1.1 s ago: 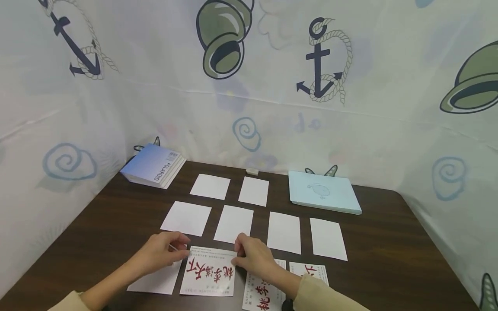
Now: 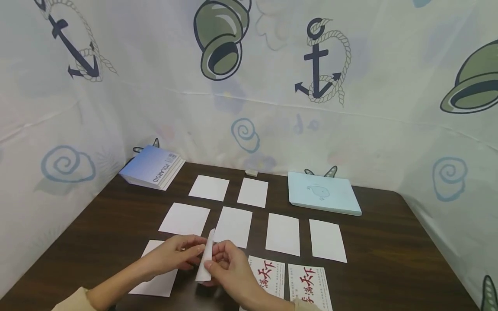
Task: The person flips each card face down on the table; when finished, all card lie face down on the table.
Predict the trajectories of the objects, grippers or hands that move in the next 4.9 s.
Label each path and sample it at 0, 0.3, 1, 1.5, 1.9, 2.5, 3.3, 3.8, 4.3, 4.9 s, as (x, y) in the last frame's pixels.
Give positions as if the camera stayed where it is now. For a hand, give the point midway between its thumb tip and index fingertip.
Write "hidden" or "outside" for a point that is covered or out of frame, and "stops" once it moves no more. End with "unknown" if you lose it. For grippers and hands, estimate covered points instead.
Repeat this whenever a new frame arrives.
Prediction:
white card with red calligraphy on one side: (206, 257) (208, 258) (207, 274) stops
white card with red calligraphy on one side: (264, 283) (264, 283) (264, 283) (264, 283) (264, 283) (266, 281) (263, 280) (266, 275) (265, 268) (261, 280)
left hand: (200, 244) (193, 250) (186, 261) (186, 261) (196, 256) (251, 256) (249, 254) (258, 251) (249, 257) (243, 266)
right hand: (200, 258) (217, 260) (222, 277) (269, 264) (275, 267) (276, 261) (252, 273) (254, 272) (275, 264) (272, 283)

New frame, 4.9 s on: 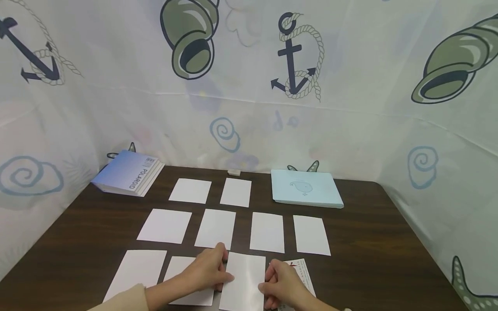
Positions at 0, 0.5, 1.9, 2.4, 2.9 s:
white card with red calligraphy on one side: (295, 286) (294, 288) (293, 285) (295, 285) (295, 271)
left hand: (225, 269) (226, 270) (273, 256) (282, 254) (281, 263)
right hand: (255, 284) (272, 265) (298, 261) (280, 277) (299, 262)

